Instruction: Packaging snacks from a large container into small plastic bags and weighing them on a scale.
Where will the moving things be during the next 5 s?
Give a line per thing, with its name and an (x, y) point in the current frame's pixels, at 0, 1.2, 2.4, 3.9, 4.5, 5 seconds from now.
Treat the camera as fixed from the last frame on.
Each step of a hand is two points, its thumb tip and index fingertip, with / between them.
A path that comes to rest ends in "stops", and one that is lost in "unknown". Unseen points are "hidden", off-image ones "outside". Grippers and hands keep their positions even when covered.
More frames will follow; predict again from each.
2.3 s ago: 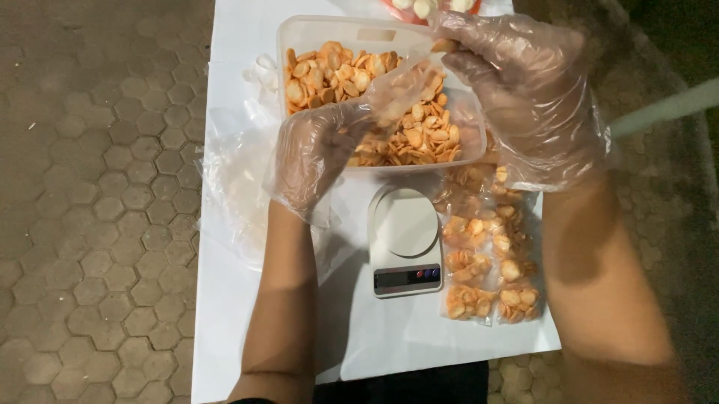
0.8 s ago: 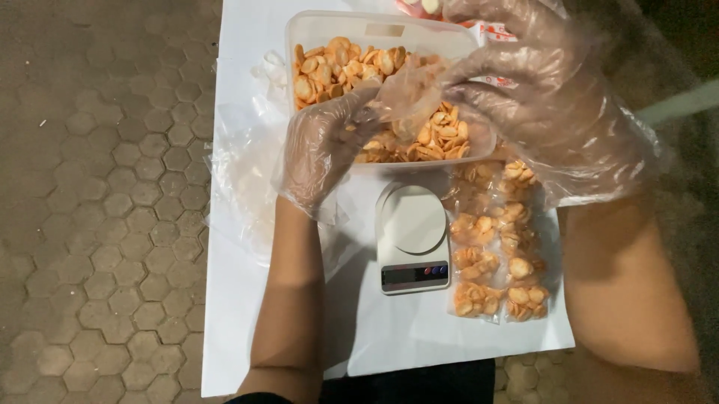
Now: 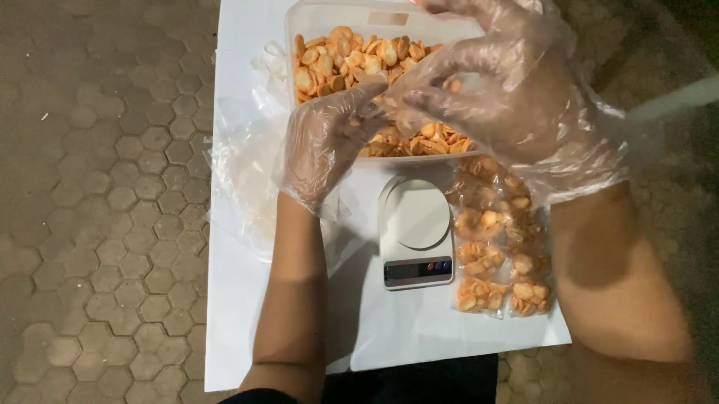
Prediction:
clear bag of orange crackers: (409, 97) (416, 63) (414, 69) (421, 69) (397, 67) (451, 88)
handful of orange crackers: hidden (483, 30) hidden (482, 12) hidden hidden
left hand: (386, 118)/(382, 84) (359, 102)/(366, 81) (374, 110)/(372, 83) (377, 111)/(371, 82) (374, 103)/(361, 67) (435, 127)/(420, 85)
right hand: (541, 73)/(472, 36) (478, 23)/(496, 17) (529, 7)/outside (483, 1)/(496, 11) (479, 121)/(484, 83) (498, 152)/(516, 90)

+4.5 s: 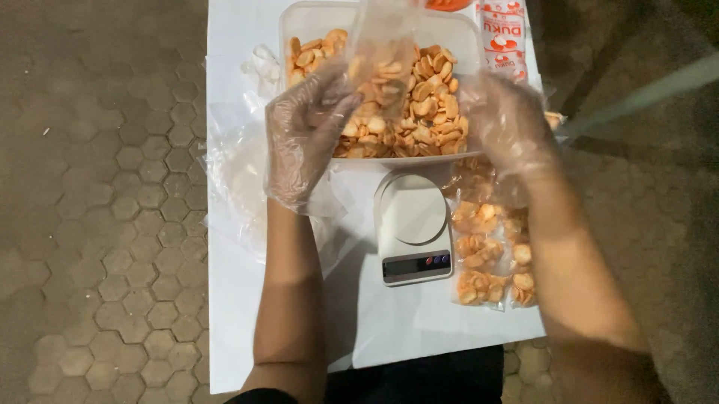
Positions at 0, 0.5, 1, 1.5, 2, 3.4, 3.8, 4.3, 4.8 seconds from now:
clear bag of orange crackers: (380, 62) (434, 80) (503, 144) (523, 243) (452, 242) (431, 212) (479, 174) (532, 149) (537, 129)
left hand: (359, 99)/(344, 64) (420, 119)/(401, 78) (488, 152)/(484, 129) (523, 213)/(511, 200) (449, 239)/(435, 225) (405, 211)/(408, 206) (457, 175)/(452, 166) (512, 157)/(514, 119) (523, 133)/(509, 99)
right hand: (468, 112)/(470, 74) (483, 141)/(499, 79) (497, 179)/(524, 130) (492, 260)/(506, 248) (457, 250)/(458, 228) (628, 163)/(599, 141) (551, 197)/(573, 162) (600, 118)/(600, 112) (621, 106)/(617, 99)

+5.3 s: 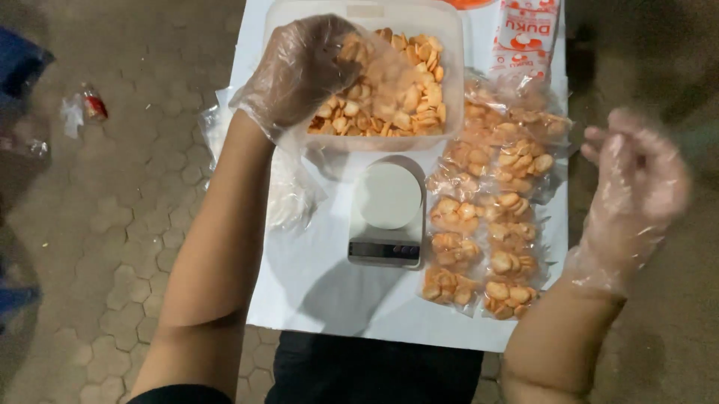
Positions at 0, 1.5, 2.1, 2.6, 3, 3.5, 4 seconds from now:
clear bag of orange crackers: (380, 73) (350, 150) (339, 164) (366, 179) (379, 191) (385, 191) (385, 191)
left hand: (351, 64)/(354, 45) (301, 158)/(315, 136) (315, 172)/(310, 151) (339, 177)/(340, 169) (349, 184)/(350, 173) (326, 181)/(340, 163) (358, 196)/(342, 178)
right hand: (611, 136)/(615, 128) (288, 206)/(313, 163) (322, 178)/(328, 162) (353, 185)/(360, 186) (383, 187)/(402, 163) (592, 203)/(577, 206) (556, 196)/(561, 199)

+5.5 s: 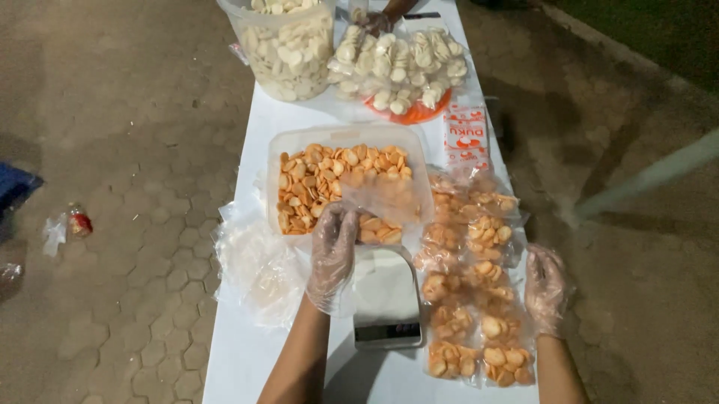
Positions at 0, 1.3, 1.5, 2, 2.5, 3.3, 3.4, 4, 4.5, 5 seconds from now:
clear bag of orange crackers: (376, 208) (350, 174) (363, 180) (433, 221) (469, 256) (458, 274) (458, 277) (443, 295) (450, 305) (444, 309)
left hand: (357, 211)/(362, 209) (317, 173)/(321, 173) (332, 176)/(331, 168) (389, 199)/(393, 197) (425, 219)/(433, 218) (438, 254)/(446, 248) (436, 252)/(447, 250) (428, 263)/(438, 263) (454, 303)/(462, 279) (434, 309)/(441, 307)
right hand: (531, 254)/(530, 250) (540, 254)/(534, 252) (547, 255)/(540, 251) (557, 275)/(555, 270) (476, 291)/(459, 273) (455, 259)/(449, 242) (453, 259)/(444, 238) (455, 295)/(443, 284) (456, 307)/(451, 287) (461, 309)/(458, 310)

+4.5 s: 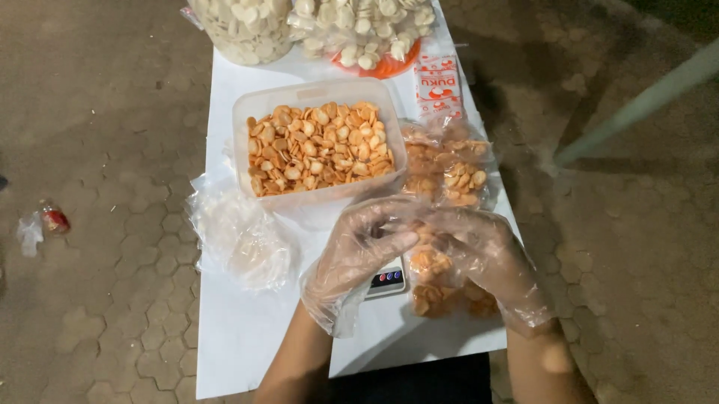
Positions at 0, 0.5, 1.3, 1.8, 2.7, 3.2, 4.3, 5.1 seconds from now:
clear bag of orange crackers: (427, 245) (423, 250) (430, 247) (435, 195) (428, 185) stops
empty clear plastic bag: hidden hidden hidden hidden hidden (214, 217) (234, 222) (363, 230)
empty clear plastic bag: hidden hidden hidden hidden hidden hidden (237, 224) (365, 229)
left hand: (422, 228)/(429, 207) (407, 243)/(414, 240) (391, 285)/(403, 276) (229, 303)/(235, 298) (205, 233)/(200, 224) (198, 221)/(190, 216) (206, 232)/(198, 241) (364, 259)/(348, 266)
right hand: (428, 238)/(423, 220) (434, 241)/(431, 242) (432, 252)/(428, 242) (429, 192)/(423, 183) (550, 219)/(551, 217) (553, 229)/(542, 228) (565, 230)/(544, 230) (390, 236)/(384, 216)

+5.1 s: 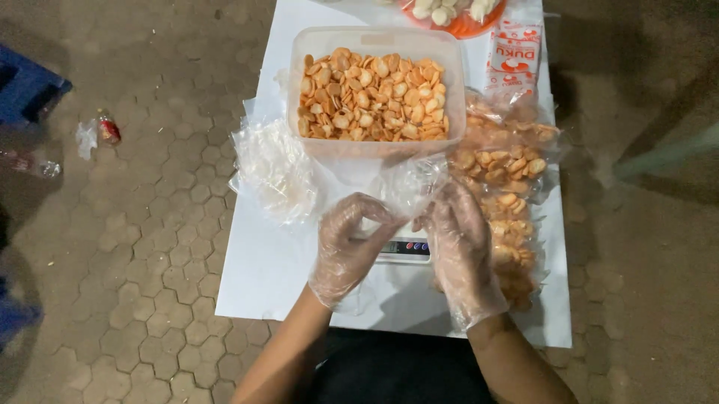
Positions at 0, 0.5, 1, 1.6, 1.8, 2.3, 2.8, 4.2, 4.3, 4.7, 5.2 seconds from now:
empty clear plastic bag: (409, 189) (383, 184) (374, 194) (362, 188) (378, 182) (304, 193) (49, 215) (449, 156) (454, 159) (420, 168) (399, 153)
empty clear plastic bag: (411, 189) (387, 185) (390, 195) (378, 186) (396, 185) (403, 161) (277, 168) (267, 153) stops
left hand: (404, 218)/(386, 221) (423, 227)/(402, 194) (352, 192)/(352, 193) (401, 218)/(397, 222) (394, 212)/(391, 214) (270, 189)/(265, 196) (32, 279)/(8, 258) (461, 202)/(471, 165) (443, 171)/(449, 133) (417, 142)/(413, 129) (377, 120)/(377, 135)
right hand: (437, 200)/(433, 180) (418, 205)/(415, 201) (430, 200)/(426, 199) (417, 209)/(428, 185) (425, 222)/(437, 192) (483, 184)/(476, 181) (313, 194)/(306, 185) (478, 149)/(487, 132) (474, 147)/(481, 131) (425, 176)/(438, 127) (447, 137)/(466, 99)

